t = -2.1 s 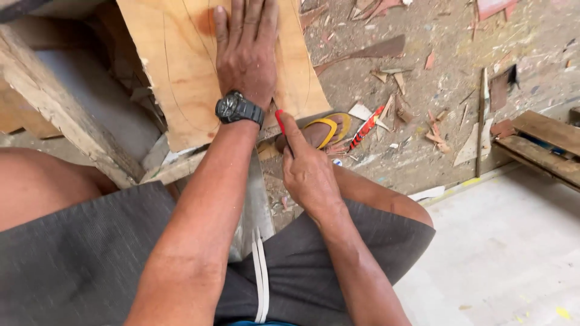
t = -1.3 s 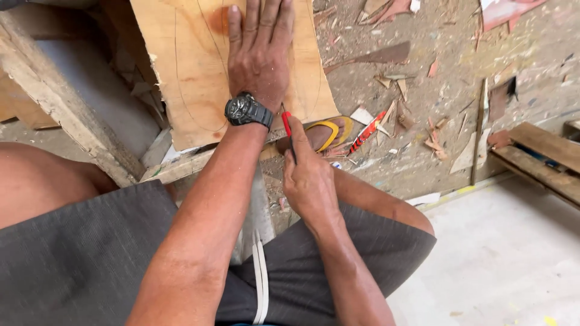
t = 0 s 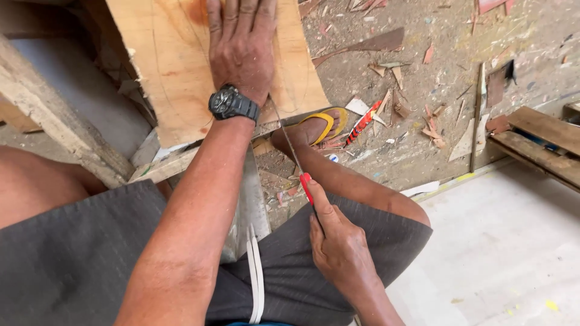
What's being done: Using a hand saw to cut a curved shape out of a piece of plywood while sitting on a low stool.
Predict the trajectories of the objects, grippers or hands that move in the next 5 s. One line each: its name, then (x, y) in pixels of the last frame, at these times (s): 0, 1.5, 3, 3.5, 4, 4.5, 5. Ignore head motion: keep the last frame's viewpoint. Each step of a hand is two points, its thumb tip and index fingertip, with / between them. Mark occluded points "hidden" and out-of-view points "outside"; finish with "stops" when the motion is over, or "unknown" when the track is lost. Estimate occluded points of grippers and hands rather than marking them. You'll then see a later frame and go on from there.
hand saw with red and black handle: (303, 174) (308, 173) (273, 111) (297, 172) (277, 120) (301, 166) (282, 133)
left hand: (262, 15)/outside (274, 17)/outside (254, 36)/(246, 3) (243, 57)/(253, 17) (249, 51)/(253, 17) stops
right hand: (313, 214)/(308, 178) (318, 216)/(314, 178) (278, 151)/(277, 109) (307, 215)/(303, 172) (288, 160)/(285, 119) (314, 204)/(311, 166) (294, 178)/(289, 135)

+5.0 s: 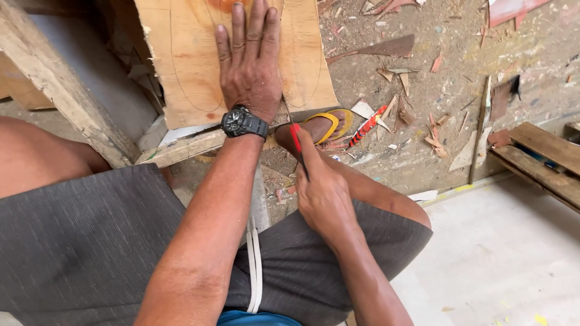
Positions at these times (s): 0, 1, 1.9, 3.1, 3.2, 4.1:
hand saw with red and black handle: (294, 126) (289, 112) (292, 118) (316, 172) (308, 147) (307, 180)
large plywood sheet with knots and pencil outlines: (232, 30) (229, 26) (228, 27) (230, 25) (231, 34) (204, 13)
left hand: (264, 45)/(273, 8) (267, 47)/(274, 10) (264, 43)/(274, 8) (261, 45)/(274, 7) (260, 48)/(274, 8) (205, 42)/outside
right hand: (302, 172)/(300, 129) (295, 155)/(297, 115) (300, 156)/(298, 115) (323, 212)/(321, 173) (315, 187)/(311, 147) (317, 222)/(310, 180)

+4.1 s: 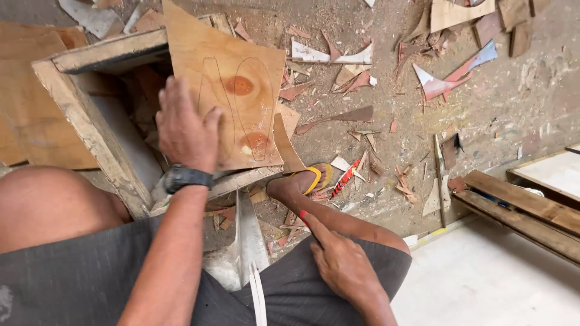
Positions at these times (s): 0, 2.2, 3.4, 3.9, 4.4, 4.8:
hand saw with red and black handle: (303, 213) (442, 287) hidden hidden (482, 264) (464, 299)
large plywood sheet with knots and pencil outlines: (225, 95) (115, 137) stops
narrow curved plywood piece: (286, 148) (286, 148) (301, 135) (299, 146) (297, 117) (268, 152)
left hand: (223, 113)/(187, 80) outside (304, 142)/(282, 141) (300, 155)/(293, 154) (289, 132)/(285, 122) (251, 152)/(255, 130)
right hand: (313, 247)/(304, 213) (405, 307)/(443, 301) unknown

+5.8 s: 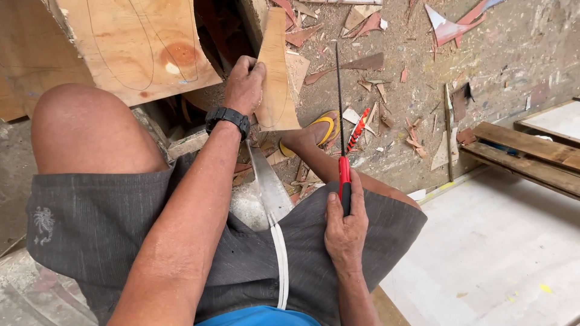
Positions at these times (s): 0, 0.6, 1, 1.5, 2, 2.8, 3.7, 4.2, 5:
hand saw with red and black handle: (343, 157) (339, 149) (326, 138) (316, 132) (316, 135) (323, 135) (317, 136) (317, 133) (304, 98)
narrow curved plywood piece: (275, 77) (258, 112) (252, 107) (242, 100) (241, 100) (241, 98) (241, 100) stops
left hand: (261, 65)/(261, 72) (260, 97)/(259, 98) (290, 93)/(271, 101) (297, 92)/(267, 98) (296, 84)/(263, 96) (296, 85)/(265, 93) (296, 86)/(264, 94) (297, 84)/(263, 97) (291, 88)/(273, 96)
right hand: (334, 195)/(354, 170) (335, 185)/(347, 165) (324, 170)/(337, 151) (317, 167)/(329, 140) (319, 169)/(329, 142) (326, 168)/(333, 144) (319, 168)/(328, 143) (319, 165)/(327, 138) (310, 123)/(309, 99)

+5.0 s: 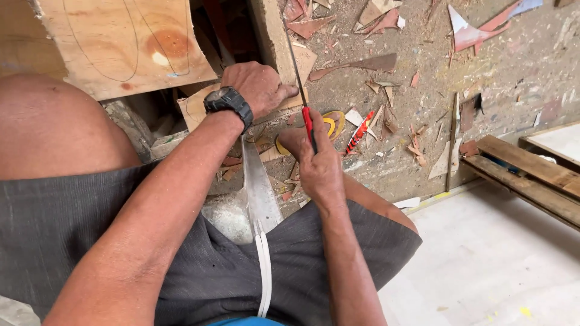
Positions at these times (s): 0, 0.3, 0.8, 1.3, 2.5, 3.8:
hand saw with red and black handle: (304, 107) (305, 109) (307, 110) (305, 106) (318, 137) (308, 105)
narrow curved plywood piece: (237, 102) (240, 110) stops
left hand: (292, 92)/(271, 97) (291, 86)/(273, 93) (295, 80)/(274, 96) (292, 67)/(275, 87) stops
right hand: (308, 136)/(310, 107) (306, 145)/(311, 113) (311, 140)/(313, 109) (310, 137)/(313, 105) (319, 167)/(323, 134) (309, 142)/(315, 107)

